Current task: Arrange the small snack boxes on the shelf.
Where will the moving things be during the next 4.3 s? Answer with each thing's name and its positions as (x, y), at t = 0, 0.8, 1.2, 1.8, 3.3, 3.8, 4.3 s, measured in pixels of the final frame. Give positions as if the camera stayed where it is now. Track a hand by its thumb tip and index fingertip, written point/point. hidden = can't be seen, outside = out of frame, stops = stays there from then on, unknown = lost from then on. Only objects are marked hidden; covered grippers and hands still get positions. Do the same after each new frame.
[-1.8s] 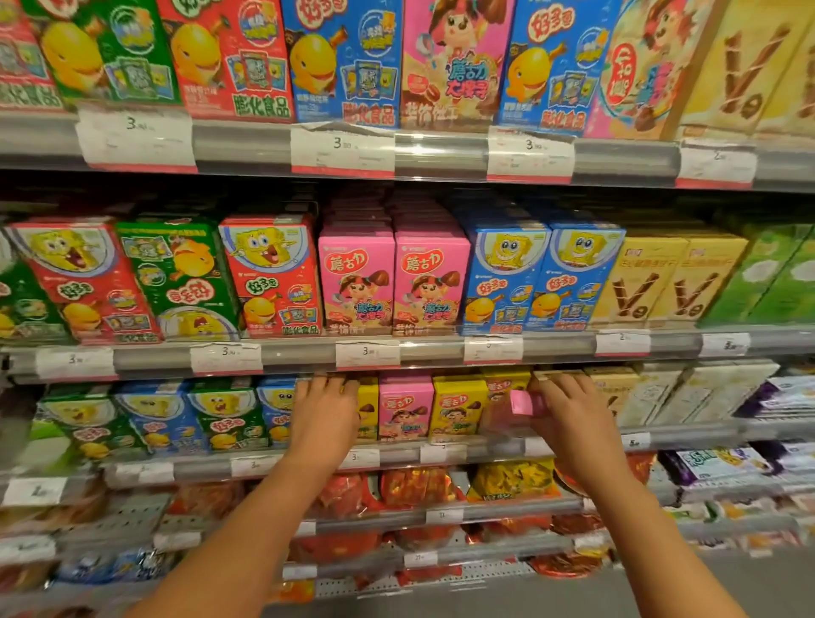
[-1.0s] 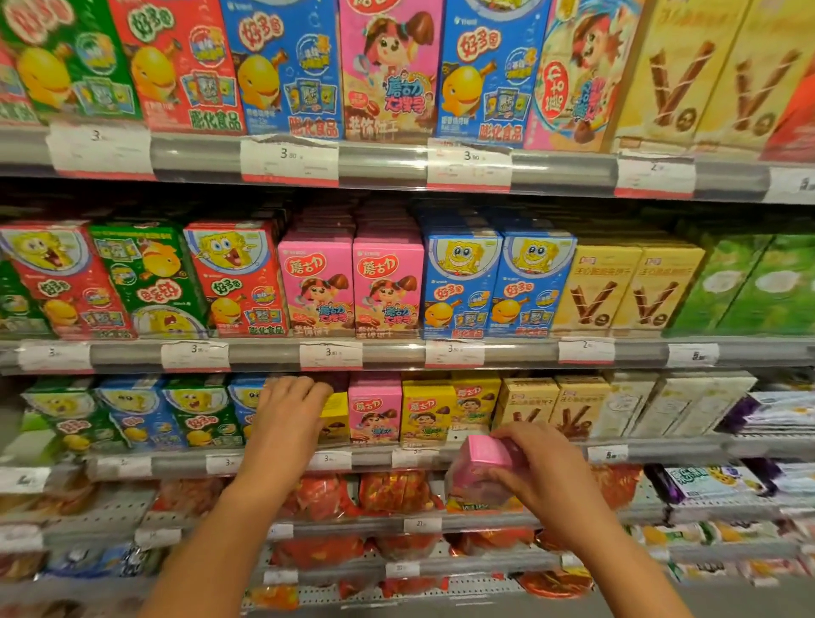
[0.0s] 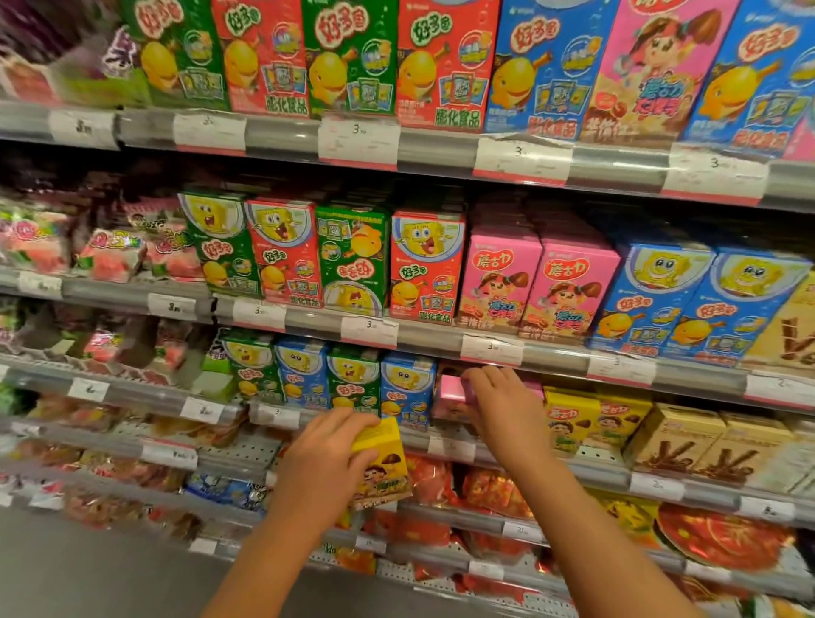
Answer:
small yellow snack box: (379, 464) (375, 453) (462, 475) (646, 452) (660, 416) (674, 421) (694, 430)
left hand: (375, 456)/(377, 421) (375, 440)/(378, 407) (432, 426)/(434, 393) (542, 423)/(537, 351) (551, 421)/(531, 356) (551, 425)/(535, 355) (581, 285)/(581, 230)
right hand: (470, 413)/(469, 385) (433, 417)/(438, 397) (466, 470)/(469, 424) (662, 460)/(659, 425) (580, 411)/(577, 385) (586, 424)/(580, 389) (742, 293)/(735, 272)

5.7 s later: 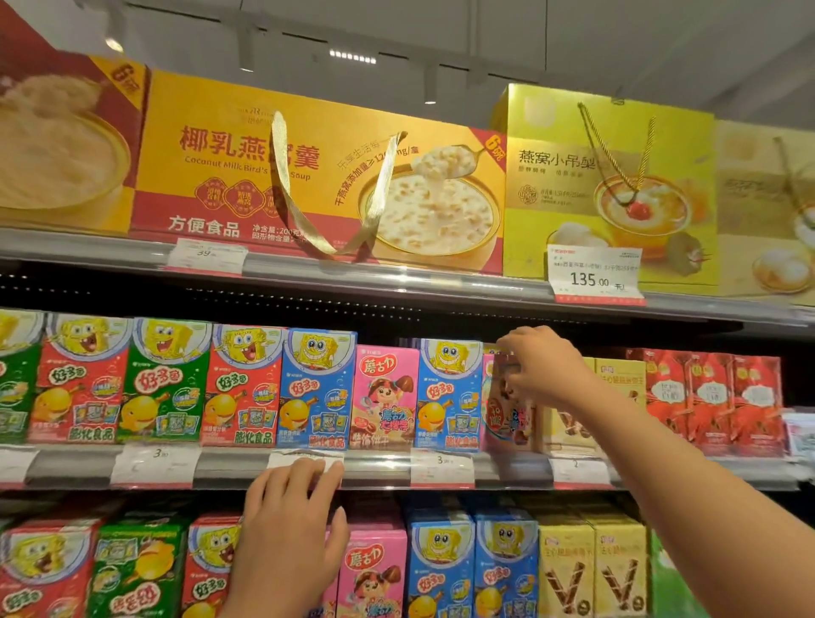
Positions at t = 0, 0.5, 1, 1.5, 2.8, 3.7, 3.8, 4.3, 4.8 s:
pink snack box with blue ring design: (509, 405) (515, 403) (503, 386) (465, 385) (470, 385) (402, 387) (377, 384) (312, 383) (313, 397)
tall blue SpongeBob snack box: (316, 389) (316, 389) (316, 389) (316, 389) (317, 387) (261, 337) (233, 360) (169, 469) (195, 459)
left hand: (336, 515)/(332, 481) (341, 512)/(335, 486) (277, 355)/(270, 308) (268, 351)/(267, 311) (310, 349)/(312, 322) (219, 276)/(239, 250) (191, 301)/(211, 275) (144, 403)/(172, 378) (171, 392)/(197, 366)
right hand: (509, 369)/(498, 339) (521, 384)/(509, 349) (517, 358)/(502, 330) (473, 357)/(458, 320) (479, 358)/(469, 324) (414, 357)/(412, 324) (384, 354)/(387, 321) (314, 358)/(314, 330) (314, 356)/(321, 345)

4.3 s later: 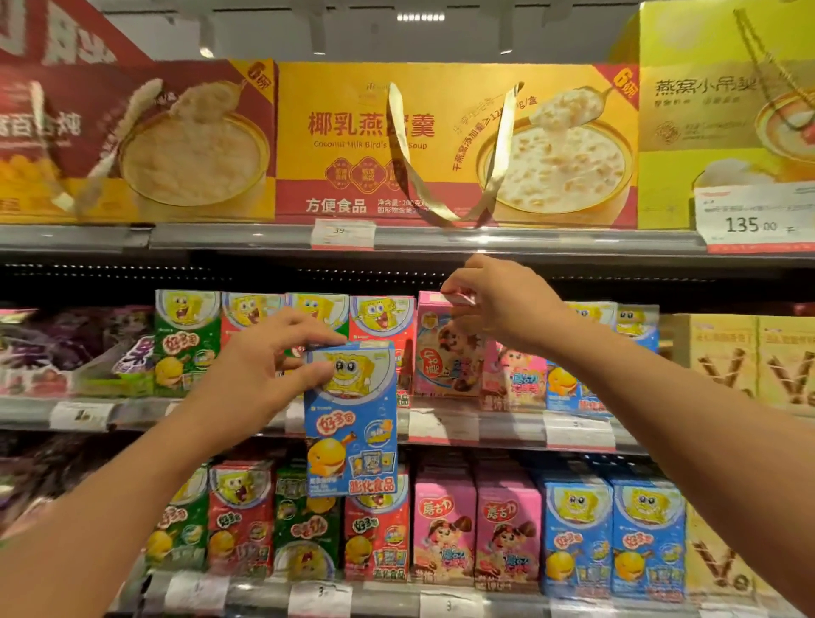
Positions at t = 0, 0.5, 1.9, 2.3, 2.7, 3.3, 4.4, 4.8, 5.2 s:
tall blue SpongeBob snack box: (352, 419) (370, 412) (682, 344) (665, 346) (658, 360) (639, 360) stops
tall red SpongeBob snack box: (385, 325) (385, 325) (385, 325) (385, 325) (385, 325) (385, 325) (367, 330) (355, 312) (299, 291)
tall green SpongeBob snack box: (186, 342) (186, 342) (186, 342) (186, 342) (186, 342) (186, 342) (186, 342) (186, 342) (168, 341)
left hand: (328, 363)/(343, 341) (347, 353)/(360, 331) (584, 336)/(574, 287) (585, 335)/(578, 288) (585, 336)/(577, 291) (437, 369)/(438, 329) (308, 332)/(308, 291) (210, 296)/(207, 263) (192, 315)/(193, 282)
right hand: (450, 323)/(448, 296) (445, 322)/(449, 312) (686, 320)/(675, 278) (668, 319)/(656, 280) (663, 330)/(652, 299) (552, 324)/(543, 303) (376, 311)/(372, 272) (369, 283)/(368, 245) (321, 272)/(323, 232)

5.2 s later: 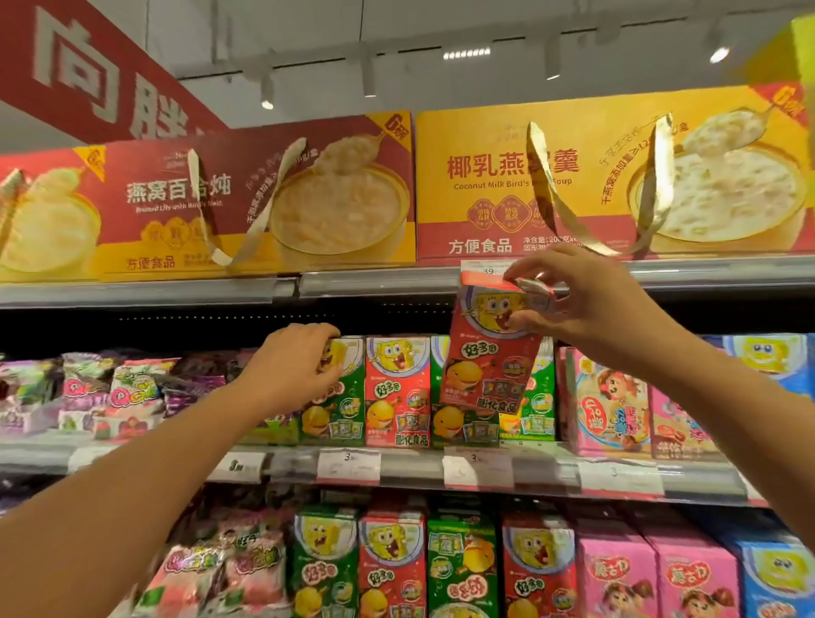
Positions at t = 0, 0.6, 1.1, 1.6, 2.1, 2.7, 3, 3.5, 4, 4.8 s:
tall red SpongeBob snack box: (494, 342) (436, 341) (324, 356) (304, 379) (322, 395) stops
tall green SpongeBob snack box: (335, 392) (322, 393) (233, 351) (159, 407) (193, 431) (293, 471) (431, 442) (539, 384) (530, 386) (532, 390)
left hand: (343, 363)/(337, 329) (323, 380)/(337, 309) (235, 335)/(238, 274) (158, 382)/(154, 324) (190, 409)/(189, 353) (290, 443)/(290, 389) (339, 482)/(346, 440) (379, 510)/(374, 471) (373, 499)/(373, 468) (374, 497)/(372, 466)
right hand: (514, 320)/(510, 278) (468, 331)/(472, 284) (354, 332)/(351, 290) (319, 358)/(311, 320) (333, 354)/(338, 330) (303, 444)/(296, 387) (443, 424)/(426, 369) (561, 368)/(542, 321) (549, 372)/(531, 329) (544, 422)/(538, 406)

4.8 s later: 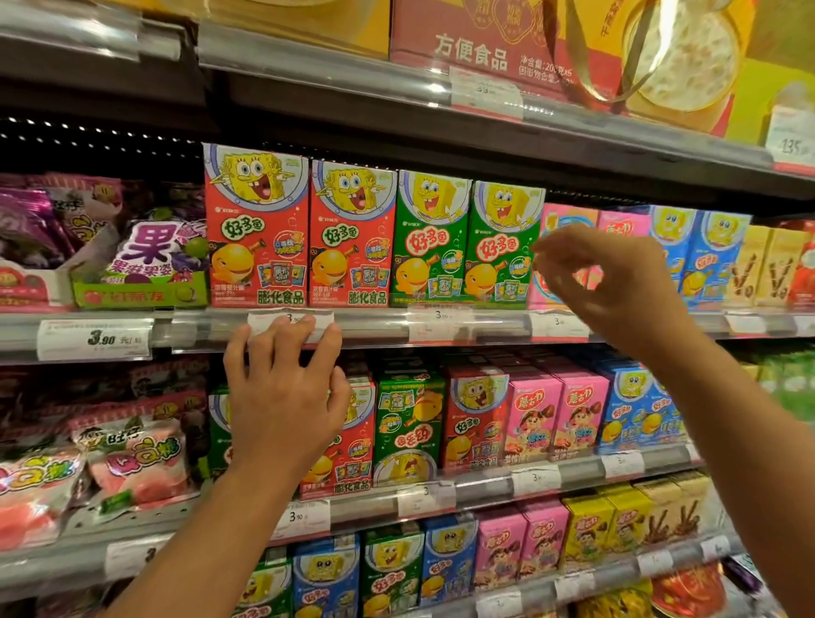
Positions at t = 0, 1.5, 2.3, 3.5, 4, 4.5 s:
medium red SpongeBob snack box: (475, 418) (475, 405) (444, 435) (242, 451) (256, 447) (261, 440)
medium green SpongeBob snack box: (220, 431) (220, 431) (267, 460) outside outside outside
left hand: (327, 360)/(321, 327) (320, 378)/(325, 335) (280, 425)/(282, 380) outside/(58, 560) (123, 616)/(113, 532) (272, 589)/(262, 504)
right hand: (545, 265)/(537, 249) (472, 381)/(480, 332) (467, 414)/(478, 374) (240, 445)/(241, 389) (256, 412)/(244, 368) outside/(280, 500)

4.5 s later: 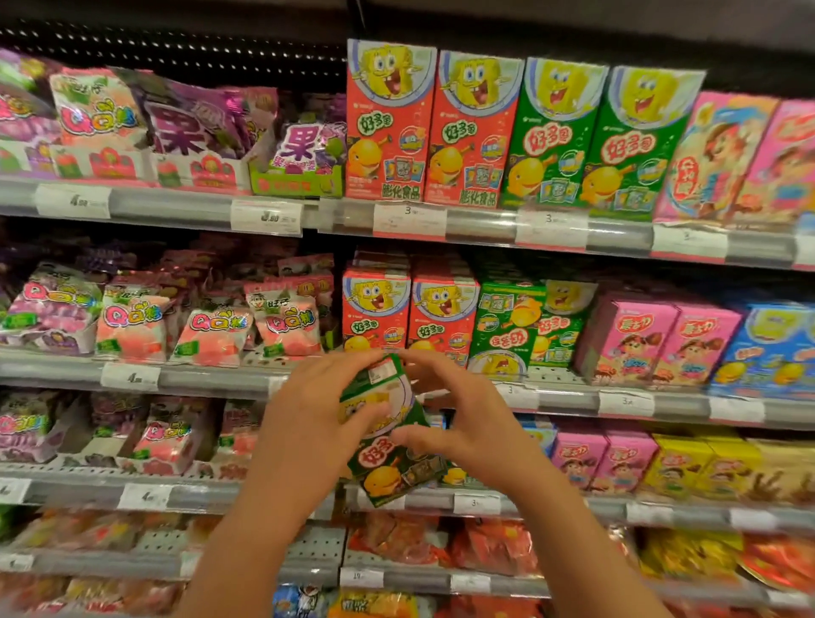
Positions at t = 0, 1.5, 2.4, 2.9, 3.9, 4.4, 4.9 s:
medium green SpongeBob snack box: (388, 431) (575, 332) (566, 335) stops
left hand: (387, 407)/(383, 348) (521, 326)/(517, 286) (362, 318)/(327, 294) (366, 318)/(348, 299) (348, 285)/(358, 254) (351, 288)/(353, 265) (330, 273)/(334, 257)
right hand: (389, 430)/(395, 348) (593, 340)/(589, 289) (583, 321)/(586, 291) (582, 321)/(587, 285) (391, 294)/(396, 269) (396, 286)/(395, 263) (416, 300)/(416, 270)

